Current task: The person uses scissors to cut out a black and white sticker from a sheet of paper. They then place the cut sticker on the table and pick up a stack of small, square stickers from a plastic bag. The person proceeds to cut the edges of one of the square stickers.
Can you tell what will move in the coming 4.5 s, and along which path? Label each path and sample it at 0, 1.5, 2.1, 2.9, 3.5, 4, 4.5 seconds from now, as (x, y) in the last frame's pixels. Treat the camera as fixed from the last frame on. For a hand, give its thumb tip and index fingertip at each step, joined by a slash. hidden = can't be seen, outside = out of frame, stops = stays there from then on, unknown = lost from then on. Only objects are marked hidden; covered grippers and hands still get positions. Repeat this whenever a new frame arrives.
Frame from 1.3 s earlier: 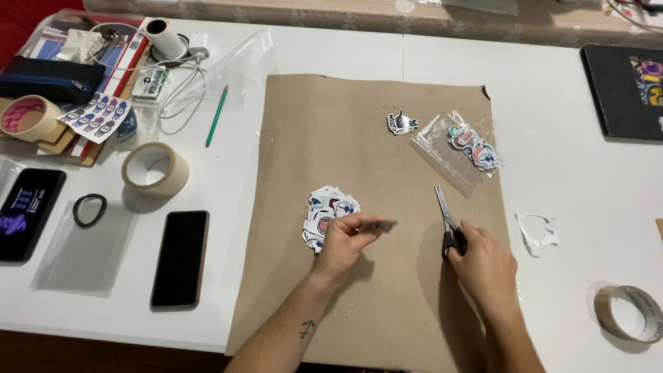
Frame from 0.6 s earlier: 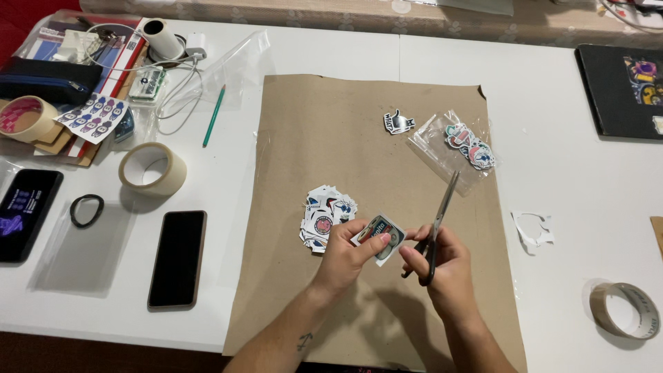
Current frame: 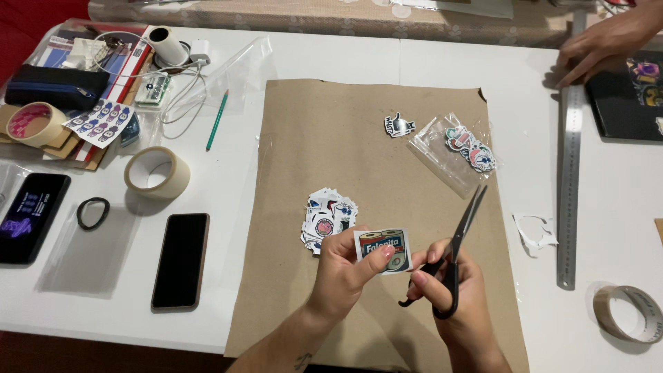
black-handled scissors: (454, 252) (412, 291) (407, 289) (405, 288) (406, 305) (405, 314) (406, 311)
square Falopita sticker: (382, 252) (383, 259) (375, 262) (374, 261) (373, 266) (369, 277) (374, 281)
left hand: (390, 247)/(389, 255) (400, 257)/(394, 269) (390, 260)/(394, 264) (391, 259)/(397, 261) (392, 269)/(386, 274) (387, 281)/(388, 279) (393, 285)/(396, 286)
right hand: (415, 273)/(432, 262) (379, 327)/(387, 307) (372, 324)/(380, 301) (373, 325)/(387, 309) (388, 342)/(392, 327) (390, 350)/(392, 338) (387, 346)/(391, 333)

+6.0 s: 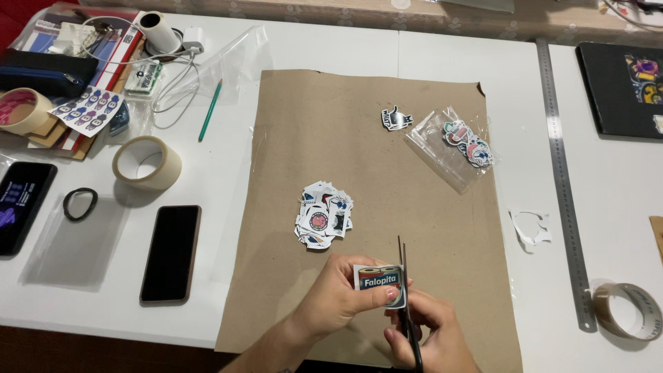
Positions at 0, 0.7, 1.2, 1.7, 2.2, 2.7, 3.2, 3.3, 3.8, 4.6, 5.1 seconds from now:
black-handled scissors: (406, 306) (416, 309) (417, 312) (417, 310) (409, 276) (417, 193) (427, 208) (428, 211) (426, 213) (424, 218) (428, 219)
square Falopita sticker: (379, 285) (386, 283) (382, 267) (383, 261) (388, 252) (396, 168) (403, 185) (405, 187) (405, 191) (400, 192) (402, 199)
left hand: (400, 292)/(406, 285) (400, 294)/(399, 292) (390, 276)/(393, 275) (388, 269)/(391, 267) (394, 245)/(376, 257) (403, 159)/(402, 155) (411, 173)/(406, 186) (414, 175)/(412, 187) (412, 178)/(416, 180) (408, 179)/(409, 182) (413, 188)/(420, 176)
right hand: (389, 333)/(387, 319) (400, 338)/(401, 327) (403, 343)/(405, 332) (403, 341)/(407, 337) (388, 305)/(399, 300) (387, 221)/(396, 210) (395, 237)/(405, 230) (396, 238)/(406, 233) (397, 240)/(407, 236) (401, 244)/(411, 242) (404, 248)/(403, 232)

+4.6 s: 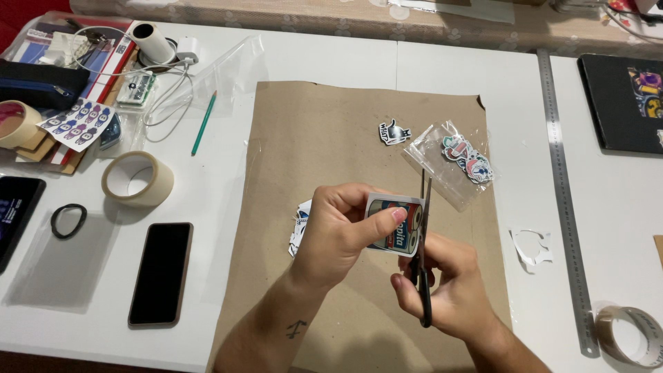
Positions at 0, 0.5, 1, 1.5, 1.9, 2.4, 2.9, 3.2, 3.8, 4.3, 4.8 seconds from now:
black-handled scissors: (421, 249) (424, 249) (424, 258) (437, 251) (435, 251) (431, 260) (432, 268) (431, 267) (433, 260) stops
square Falopita sticker: (395, 225) (397, 233) (389, 234) (406, 220) (402, 225) (387, 220) (380, 221) (378, 220) (392, 222) (387, 220) (395, 227)
left hand: (403, 212)/(404, 213) (408, 222)/(416, 208) (402, 225)/(409, 216) (425, 221)/(426, 234) (423, 226)/(428, 233) (410, 222)/(416, 216) (408, 229)/(372, 246) (405, 228)/(409, 220) (412, 219)/(374, 247) (409, 220)/(377, 244) (417, 228)/(414, 243)
right hand: (397, 276)/(407, 274) (399, 280)/(399, 263) (404, 291)/(419, 284) (403, 282)/(422, 282) (403, 283)/(413, 277) (410, 292)/(417, 282) (421, 300)/(421, 292) (422, 297)/(420, 293) (412, 294)/(420, 282) (412, 289)/(422, 285) (411, 288)/(421, 280)

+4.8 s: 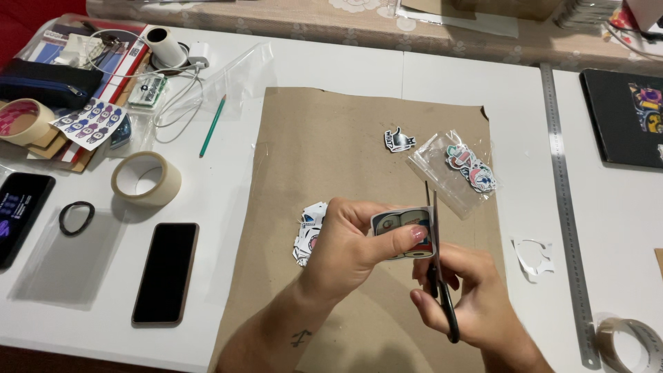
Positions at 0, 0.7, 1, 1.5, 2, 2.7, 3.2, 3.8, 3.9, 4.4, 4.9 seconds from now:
square Falopita sticker: (403, 232) (410, 241) (411, 242) (409, 239) (396, 217) (395, 207) (399, 222) (398, 225) (399, 227) (398, 233) (400, 235)
left hand: (425, 234)/(421, 248) (432, 241)/(437, 246) (429, 242)/(433, 241) (426, 244)/(429, 236) (411, 220)/(405, 232) (409, 210)/(414, 207) (413, 225)/(415, 219) (414, 232)/(413, 226) (414, 235)/(414, 228) (414, 243)/(410, 233) (414, 242)/(414, 229)
right hand: (416, 293)/(426, 286) (417, 290)/(421, 279) (419, 288)/(422, 279) (425, 293)/(434, 286) (425, 298)/(433, 290) (420, 293)/(430, 293) (417, 299)/(427, 289) (419, 303)/(426, 291) stops

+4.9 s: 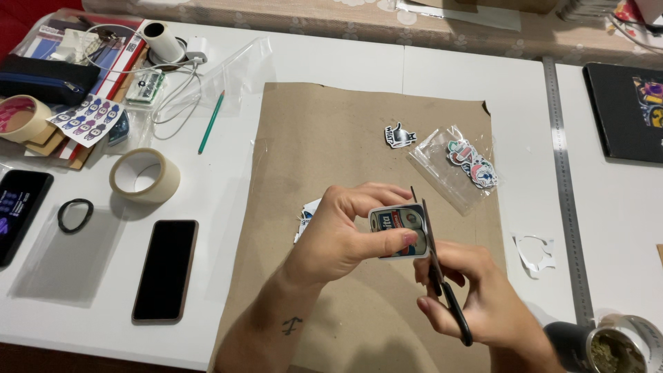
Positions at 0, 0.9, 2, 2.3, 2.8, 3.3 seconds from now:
black-handled scissors: (433, 265) (437, 261) (435, 252) (443, 234) (433, 252) (371, 284)
square Falopita sticker: (400, 231) (405, 229) (403, 220) (384, 196) (358, 215) (367, 203)
left hand: (415, 238)/(415, 225) (420, 236)/(418, 232) (420, 225)/(409, 230) (396, 201)/(393, 195) (359, 227)/(372, 214) (365, 206)/(372, 195)
right hand: (424, 301)/(427, 288) (417, 292)/(429, 287) (415, 280)/(428, 280) (426, 260)/(432, 260) (438, 266)/(410, 267) (374, 323)/(384, 290)

